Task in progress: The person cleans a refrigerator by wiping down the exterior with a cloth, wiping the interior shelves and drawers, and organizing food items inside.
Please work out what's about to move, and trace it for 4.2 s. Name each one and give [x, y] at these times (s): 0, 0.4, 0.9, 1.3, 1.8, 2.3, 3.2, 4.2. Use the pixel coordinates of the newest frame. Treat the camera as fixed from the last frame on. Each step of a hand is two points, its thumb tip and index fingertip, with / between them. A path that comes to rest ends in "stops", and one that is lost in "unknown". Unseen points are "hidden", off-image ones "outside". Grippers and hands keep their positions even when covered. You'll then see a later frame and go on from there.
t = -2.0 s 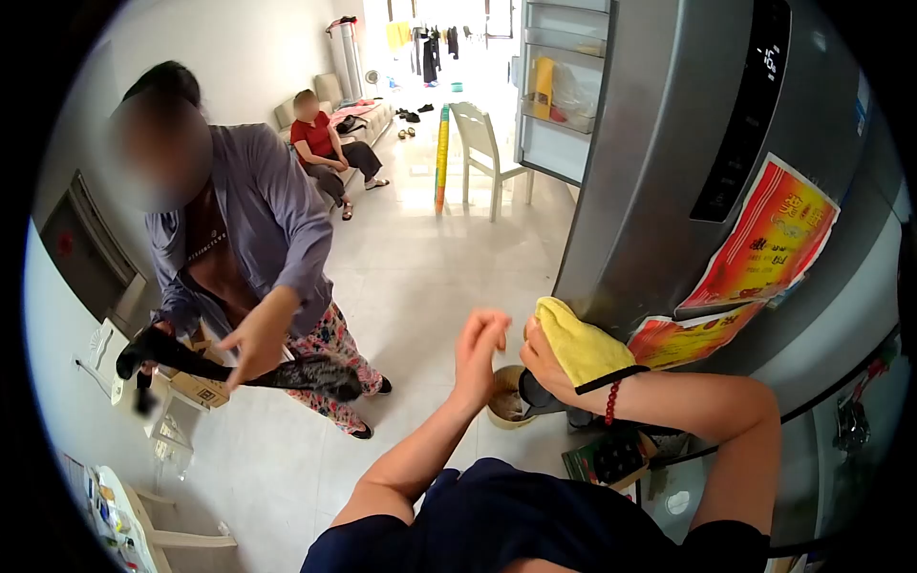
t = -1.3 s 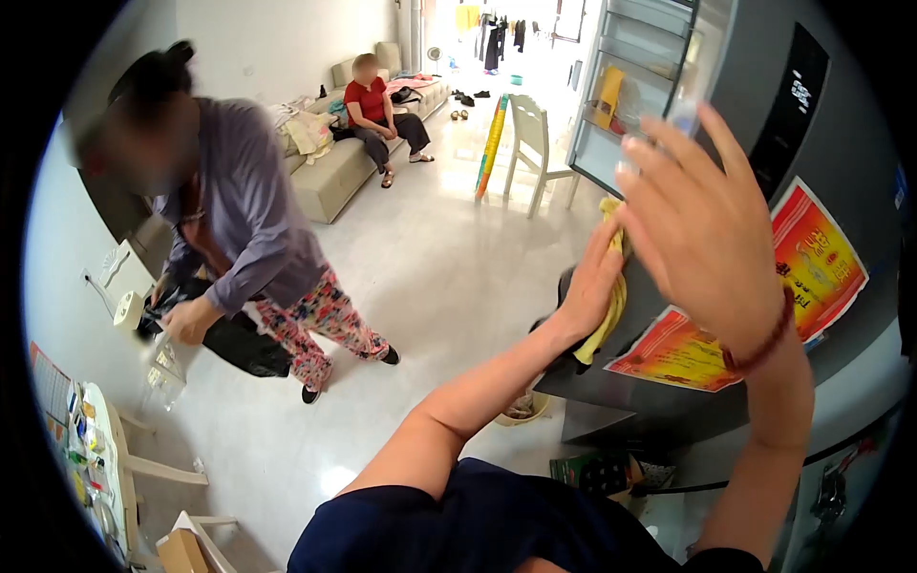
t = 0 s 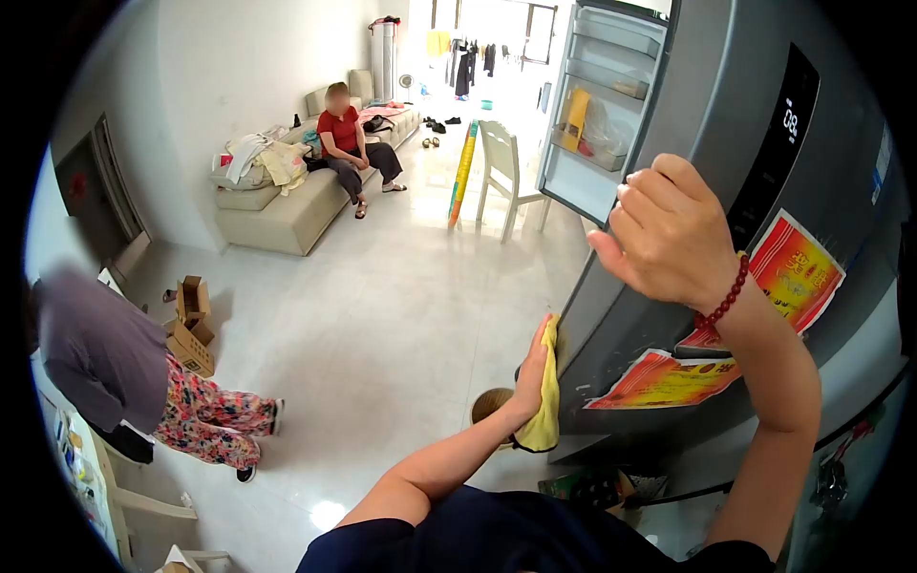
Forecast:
yellow and grey cleaning cloth: [543, 394] [561, 361] [610, 394] [585, 427] [637, 368] [633, 413] [654, 354] [595, 323]
grey refrigerator door with display panel and posters: [724, 229] [743, 230] [764, 253] [770, 264] [776, 278] [787, 263] [806, 281] [798, 376]
left hand: [546, 345]/[549, 316] [573, 309]/[582, 268] [644, 366]/[635, 279] [614, 381]/[616, 317] [699, 258]/[707, 201] [675, 317]/[689, 313] [703, 239]/[727, 268] [562, 285]/[598, 270]
right hand: [603, 234]/[638, 232] [606, 271]/[630, 244] [684, 388]/[690, 339] [701, 414]/[706, 364] [717, 434]/[716, 384] [764, 455]/[755, 397] [765, 459]/[756, 409] [749, 521]/[759, 442]

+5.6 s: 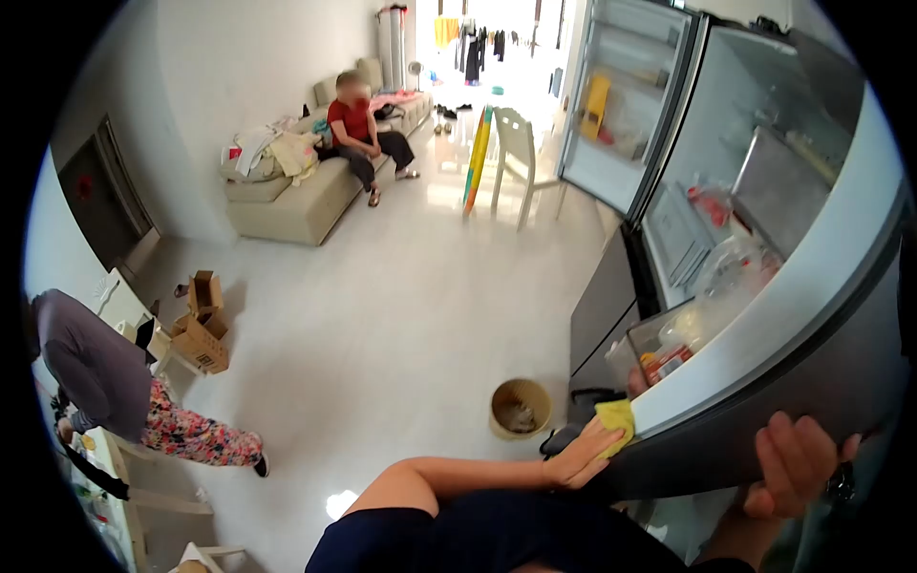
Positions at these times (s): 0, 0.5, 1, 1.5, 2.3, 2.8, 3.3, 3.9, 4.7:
yellow and grey cleaning cloth: [609, 427] [582, 429] [576, 441] [612, 424] [500, 347] [481, 314] [555, 303] [608, 284] [678, 211]
grey refrigerator door with display panel and posters: [795, 351] [824, 273] [810, 310] [797, 342] [789, 420] [753, 419] [753, 419] [753, 419] hidden
left hand: [603, 463]/[621, 428] [588, 441]/[607, 418] [579, 443]/[588, 436] [610, 433]/[621, 421] [499, 315]/[519, 320] [468, 260]/[493, 260] [537, 265]/[548, 262] [575, 234]/[583, 239] [563, 177]/[569, 183]
right hand: [751, 511]/[763, 448] [743, 483]/[755, 426] [756, 493]/[760, 425] [748, 515]/[759, 439] [605, 449]/[616, 439] [474, 347]/[479, 340] [581, 319]/[574, 307] [625, 293]/[626, 284] [682, 207]/[690, 202]

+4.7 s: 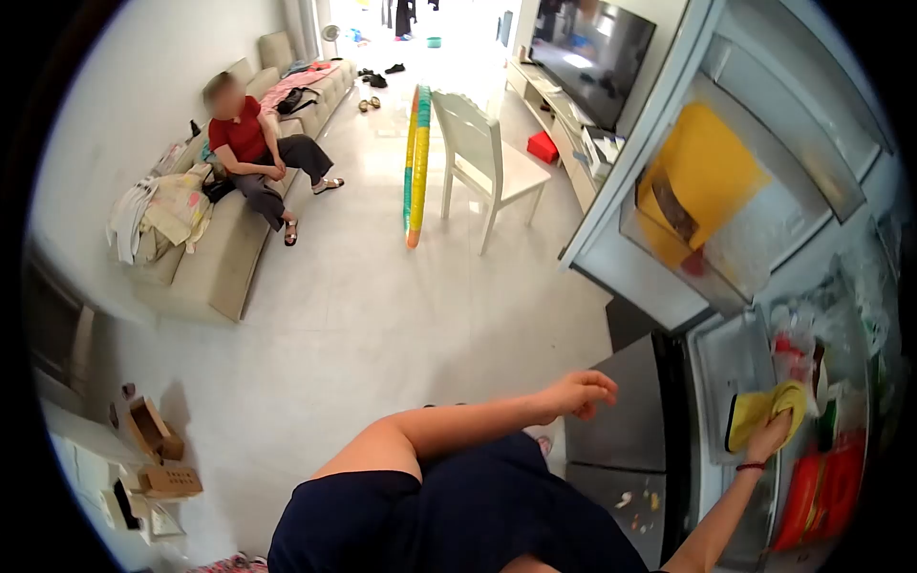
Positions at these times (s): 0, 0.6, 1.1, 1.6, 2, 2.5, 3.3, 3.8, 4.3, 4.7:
yellow and grey cleaning cloth: [762, 413] [743, 396] [733, 396] [732, 393] [746, 378] [759, 370] [697, 352] [700, 355] [701, 354] [705, 365]
left hand: [609, 392]/[616, 391] [715, 380]/[712, 376] [728, 376]/[719, 381] [725, 377]/[720, 382] [732, 373]/[724, 380] [740, 375]/[728, 383] [736, 392]/[729, 381] [737, 396]/[749, 379] stops
right hand: [770, 411]/[782, 403] [757, 378]/[755, 377] [749, 377]/[741, 372] [745, 372]/[737, 367] [771, 366]/[769, 355] [763, 369]/[767, 356] [705, 358]/[692, 366] [710, 354]/[697, 358] [709, 358]/[697, 359] [717, 366]/[706, 363]

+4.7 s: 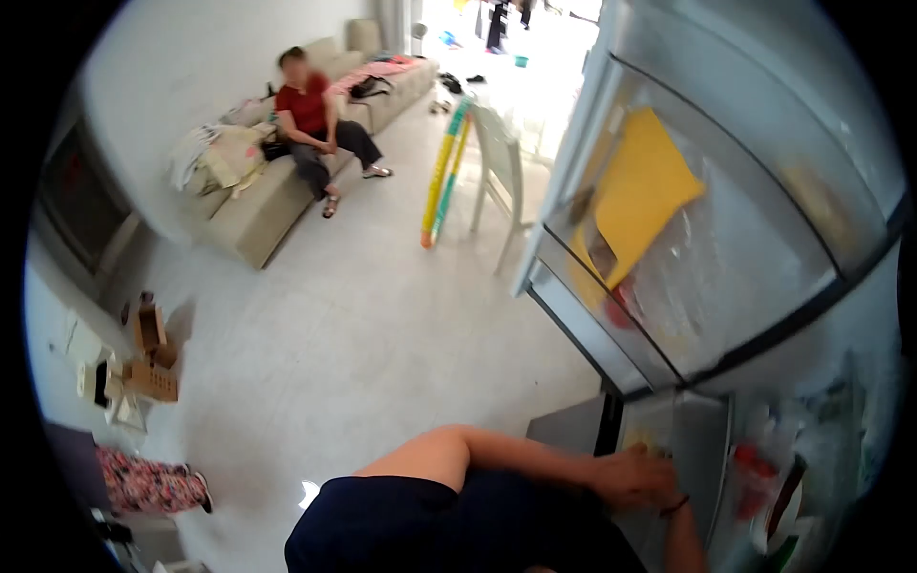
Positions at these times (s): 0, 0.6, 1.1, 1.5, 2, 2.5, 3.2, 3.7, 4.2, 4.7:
yellow and grey cleaning cloth: [640, 444] [638, 436] [639, 430] [619, 527] [684, 460] [664, 454] [654, 498] [647, 524] [669, 487] [668, 496]
clear empty refrigerator drawer: [671, 466] [656, 469] [657, 470] [656, 470] [679, 472] [681, 477] [686, 467] [684, 475] stops
right hand: [652, 451]/[644, 442] [632, 453]/[633, 442] [637, 434]/[639, 424] [622, 507]/[622, 487] [683, 464]/[688, 457] [630, 452]/[638, 439] [688, 459]/[692, 455] [636, 522]/[637, 524] [649, 487]/[665, 477] [680, 510]/[691, 502]

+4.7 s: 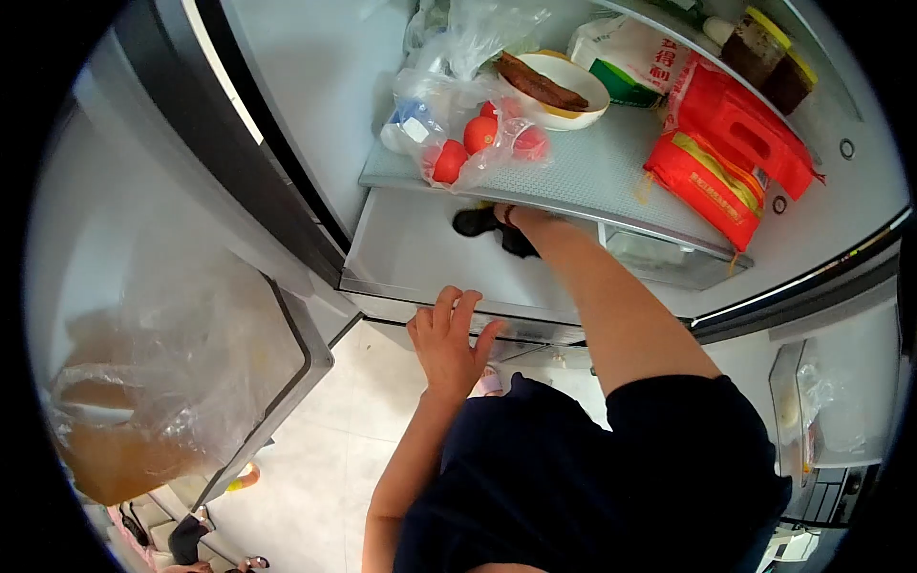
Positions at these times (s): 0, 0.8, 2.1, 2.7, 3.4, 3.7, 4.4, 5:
yellow and grey cleaning cloth: [494, 226] [539, 294] [527, 320] [437, 313] [520, 307] [453, 306] [507, 312] [487, 247]
clear empty refrigerator drawer: [470, 265] [483, 278] [452, 305] [450, 302] [455, 302] [445, 289] [447, 291] [462, 297]
left hand: [499, 323]/[475, 296] [506, 323]/[483, 296] [504, 331]/[476, 302] [499, 330]/[472, 302] [505, 329]/[477, 300] [495, 320]/[470, 288] [490, 318]/[469, 286] [448, 346]/[449, 331]
right hand: [514, 212]/[507, 195] [538, 301]/[531, 292] [533, 327]/[521, 323] [457, 332]/[425, 313] [543, 323]/[501, 318] [473, 329]/[449, 311] [490, 319]/[470, 308] [515, 222]/[490, 195]

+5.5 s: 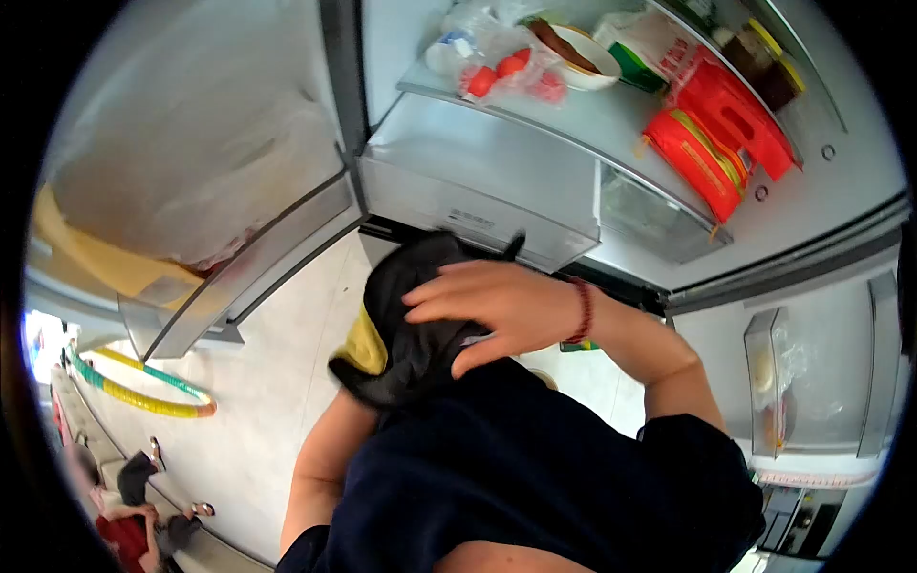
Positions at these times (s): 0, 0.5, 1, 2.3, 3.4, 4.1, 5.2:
yellow and grey cleaning cloth: [404, 315] [400, 265] [471, 224] [419, 200] [475, 255] [461, 256] [537, 288]
clear empty refrigerator drawer: [484, 186] [473, 189] [466, 192] [481, 189] [494, 187] [506, 184] [516, 182]
left hand: [425, 308]/[433, 269] [384, 236]/[386, 208] [492, 216]/[469, 194] [444, 189]/[404, 183] [451, 229]/[465, 220] [429, 223]/[447, 210] [518, 251]/[540, 248]
right hand: [460, 370]/[419, 318] [525, 221]/[535, 224] [525, 213]/[536, 222] [529, 202]/[539, 219] stops

